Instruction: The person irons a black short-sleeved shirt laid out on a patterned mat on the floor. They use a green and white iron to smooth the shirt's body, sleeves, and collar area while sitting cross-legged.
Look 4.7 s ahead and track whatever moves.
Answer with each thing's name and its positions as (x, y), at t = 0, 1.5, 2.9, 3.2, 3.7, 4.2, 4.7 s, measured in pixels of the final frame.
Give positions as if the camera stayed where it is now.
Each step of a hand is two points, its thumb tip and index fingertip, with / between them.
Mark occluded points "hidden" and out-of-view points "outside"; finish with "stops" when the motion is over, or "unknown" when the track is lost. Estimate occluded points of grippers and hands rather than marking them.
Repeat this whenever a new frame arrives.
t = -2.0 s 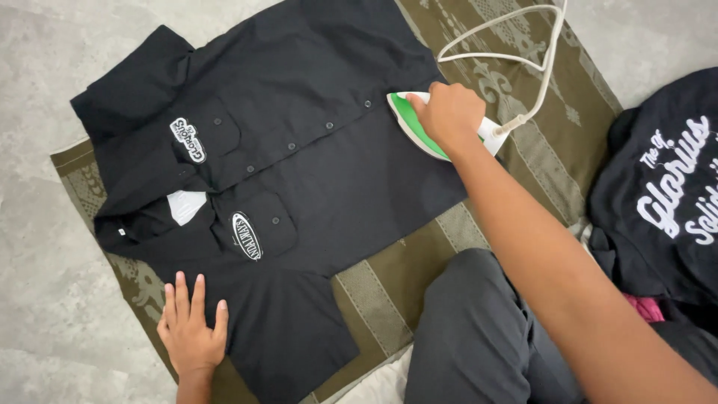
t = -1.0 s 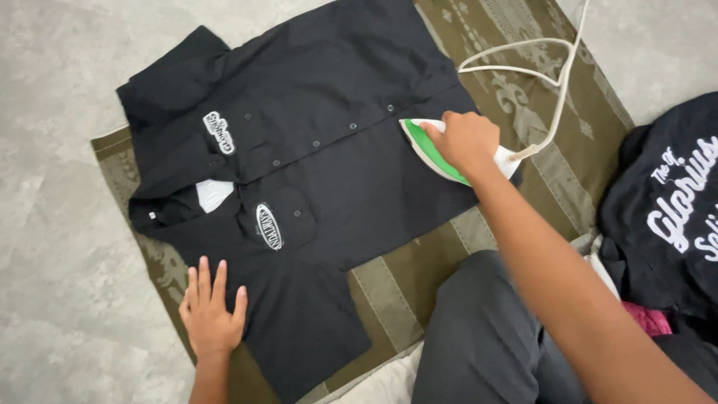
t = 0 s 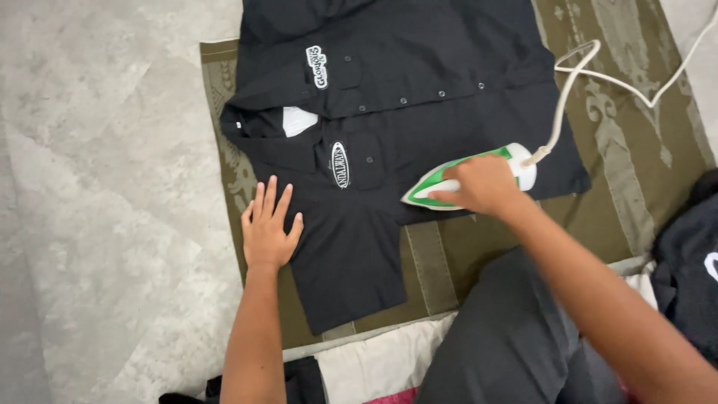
green and white iron: (471, 180) (513, 177) (513, 173) (539, 160) (475, 183) (568, 164) (575, 143)
right hand: (437, 195)/(452, 183) (473, 193)/(487, 180) (470, 185)/(489, 171) (496, 163)/(516, 151) (434, 204)/(446, 190) (531, 179)/(541, 164) (544, 116)/(560, 118)

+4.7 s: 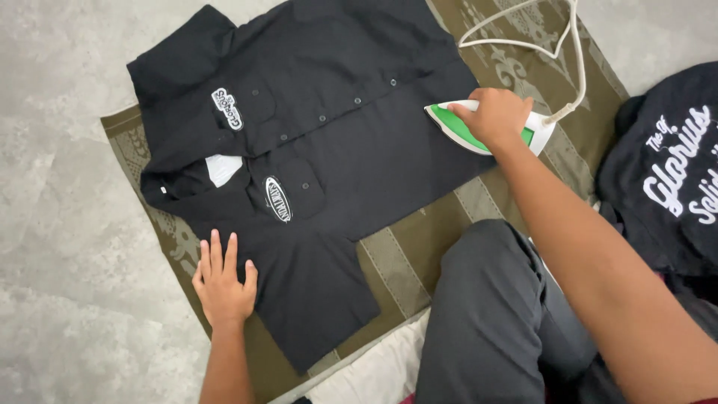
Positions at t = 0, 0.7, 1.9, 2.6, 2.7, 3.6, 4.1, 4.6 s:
green and white iron: (489, 126) (481, 116) (469, 141) (458, 151) (460, 147) (410, 180) (437, 153) (432, 152)
right hand: (454, 108)/(470, 106) (449, 94)/(469, 95) (433, 145)/(448, 134) (423, 165)/(434, 154) (426, 163)/(440, 150) (372, 203)/(386, 189) (399, 171)/(413, 155) (394, 159)/(408, 148)

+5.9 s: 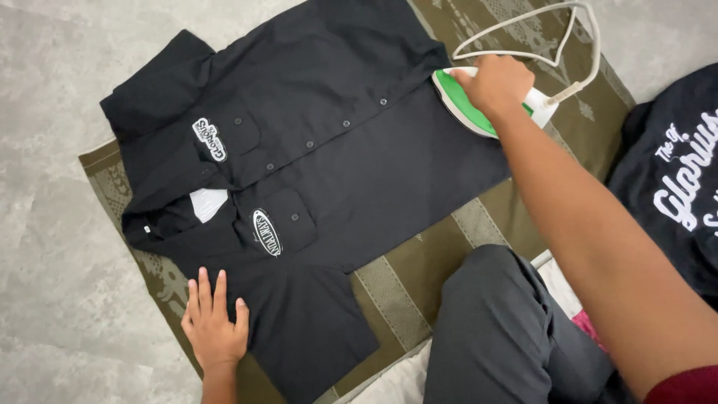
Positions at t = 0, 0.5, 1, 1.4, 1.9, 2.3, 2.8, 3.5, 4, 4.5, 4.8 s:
green and white iron: (491, 101) (488, 103) (488, 108) (491, 113) (482, 134) (402, 215) (423, 205) (395, 230) (485, 171) (453, 198) (411, 216)
right hand: (455, 73)/(483, 73) (455, 72)/(483, 77) (455, 73)/(492, 85) (468, 69)/(493, 86) (443, 141)/(465, 123) (367, 251)/(380, 230) (395, 234)/(399, 204) (361, 259)/(368, 237) (455, 196)/(465, 175) (418, 225)/(428, 207) (381, 250)/(386, 228)

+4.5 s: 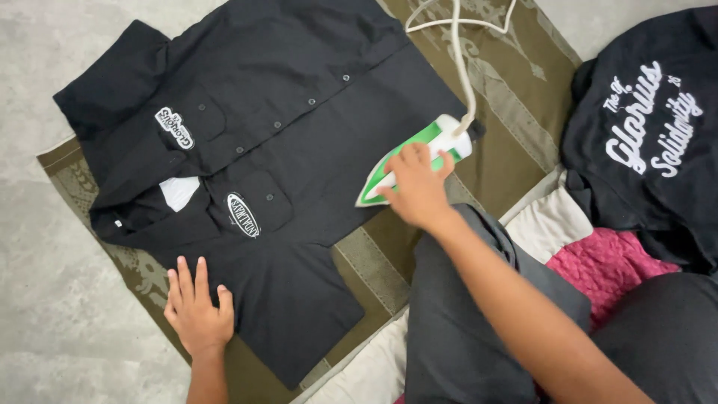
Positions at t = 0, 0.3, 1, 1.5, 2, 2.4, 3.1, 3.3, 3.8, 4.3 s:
green and white iron: (415, 162) (376, 184) (447, 141) (388, 166) (379, 176) (347, 185) (322, 193) (306, 182) (306, 187) (299, 188)
left hand: (220, 289)/(200, 261) (221, 290)/(200, 261) (221, 291)/(200, 263) (221, 292)/(201, 264) (216, 292)/(197, 265) (214, 297)/(194, 268) stops
right hand: (385, 192)/(392, 174) (350, 220)/(353, 198) (419, 168)/(427, 150) (359, 191)/(366, 174) (348, 207)/(360, 189) (329, 194)/(321, 179) (295, 182)/(292, 169) (279, 166)/(275, 155) (272, 175)/(272, 164) (269, 175)/(266, 165)

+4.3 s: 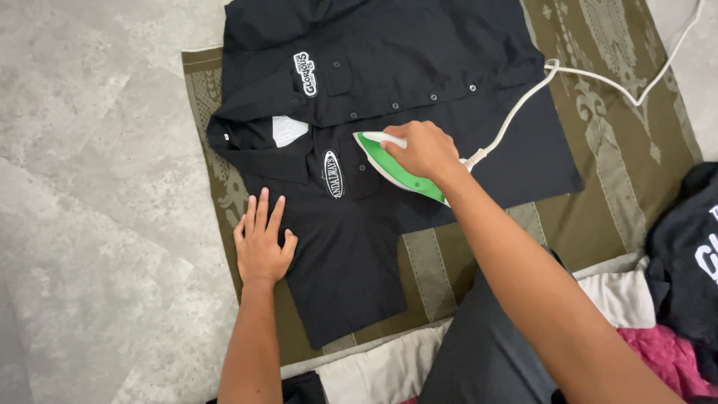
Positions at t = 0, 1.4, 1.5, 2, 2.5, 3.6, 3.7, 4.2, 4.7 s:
green and white iron: (409, 166) (416, 169) (417, 162) (409, 182) (380, 195) (371, 178) (368, 179) (358, 166) (356, 158)
left hand: (286, 231)/(282, 198) (284, 231)/(279, 197) (284, 230)/(279, 196) (283, 230)/(279, 197) (282, 231)/(277, 198) (251, 178)/(252, 153) (243, 171)/(241, 152) (237, 163)/(233, 146) (241, 160)/(234, 146)
right hand: (390, 144)/(387, 134) (398, 142)/(398, 135) (401, 135)/(402, 127) (390, 161)/(392, 147) (357, 178)/(358, 166) (338, 173)/(337, 157) (337, 175)/(336, 161) (330, 158)/(326, 147) (326, 143)/(326, 135)

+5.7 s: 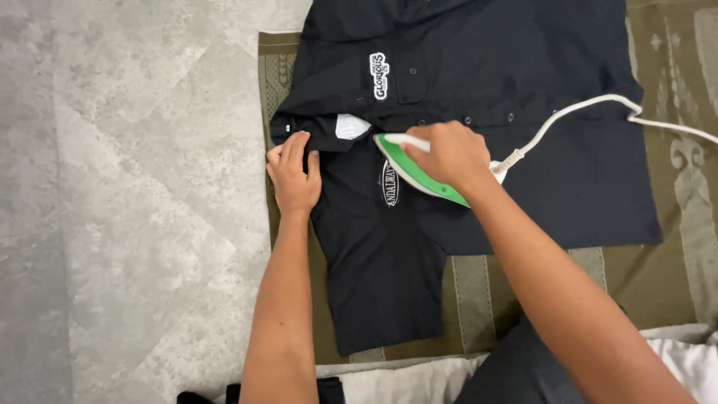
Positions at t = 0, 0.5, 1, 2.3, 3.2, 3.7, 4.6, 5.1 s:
green and white iron: (435, 167) (435, 165) (422, 167) (409, 172) (399, 176) (396, 176) (389, 181) (386, 188)
left hand: (314, 149)/(311, 136) (314, 149)/(312, 137) (315, 149)/(311, 137) (313, 148)/(309, 136) (314, 150)/(310, 137) (310, 152)/(310, 135) (309, 161)/(309, 144) (324, 254)/(318, 224)
right hand: (411, 147)/(410, 142) (406, 145)/(406, 139) (388, 162)/(387, 152) (371, 160)/(377, 155) (365, 175)/(364, 168) (360, 181)/(364, 171) (352, 176)/(359, 167) (351, 182)/(358, 174)

